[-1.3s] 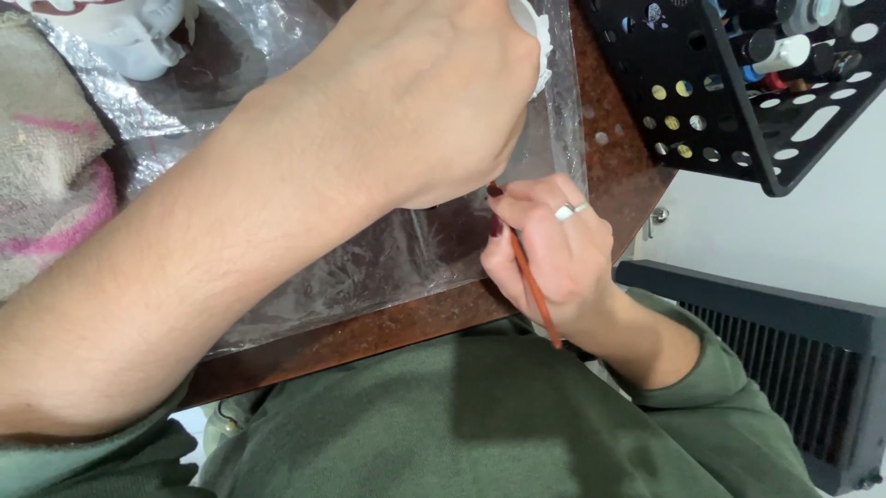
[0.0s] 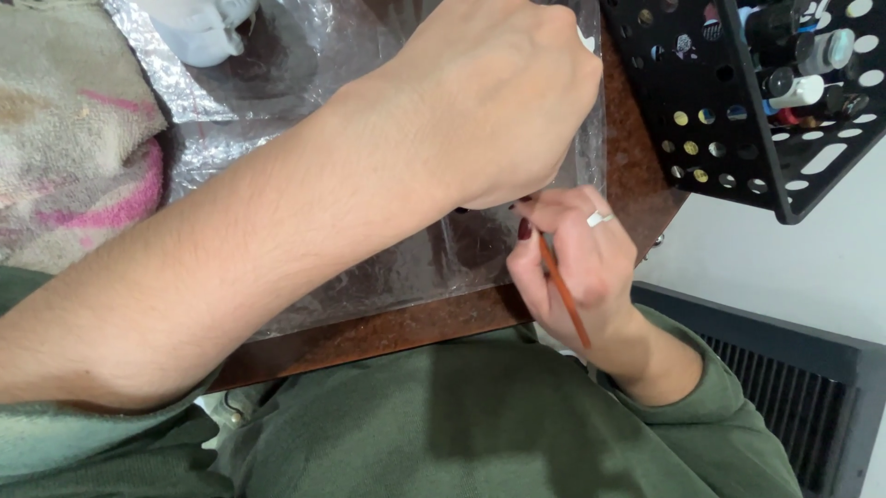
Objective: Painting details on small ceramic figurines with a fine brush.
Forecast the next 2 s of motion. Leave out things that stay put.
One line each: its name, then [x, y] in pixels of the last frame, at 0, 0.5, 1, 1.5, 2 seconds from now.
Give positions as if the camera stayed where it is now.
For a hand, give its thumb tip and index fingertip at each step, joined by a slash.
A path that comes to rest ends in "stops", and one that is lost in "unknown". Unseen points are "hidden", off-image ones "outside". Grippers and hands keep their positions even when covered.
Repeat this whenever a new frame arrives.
orange fine paintbrush: [556, 277] [580, 273] [577, 264] [691, 277] [680, 266]
peach and white ceramic figurine: [587, 44] [591, 43] [597, 65] [606, 46] [606, 46]
left hand: [526, 127]/[527, 105] [533, 111]/[527, 102] [553, 105]/[536, 95] [639, 79]/[534, 68] [629, 42]/[543, 25]
right hand: [531, 228]/[533, 212] [559, 235]/[562, 214] [559, 229]/[562, 207] [694, 255]/[681, 252] [685, 254]/[679, 246]

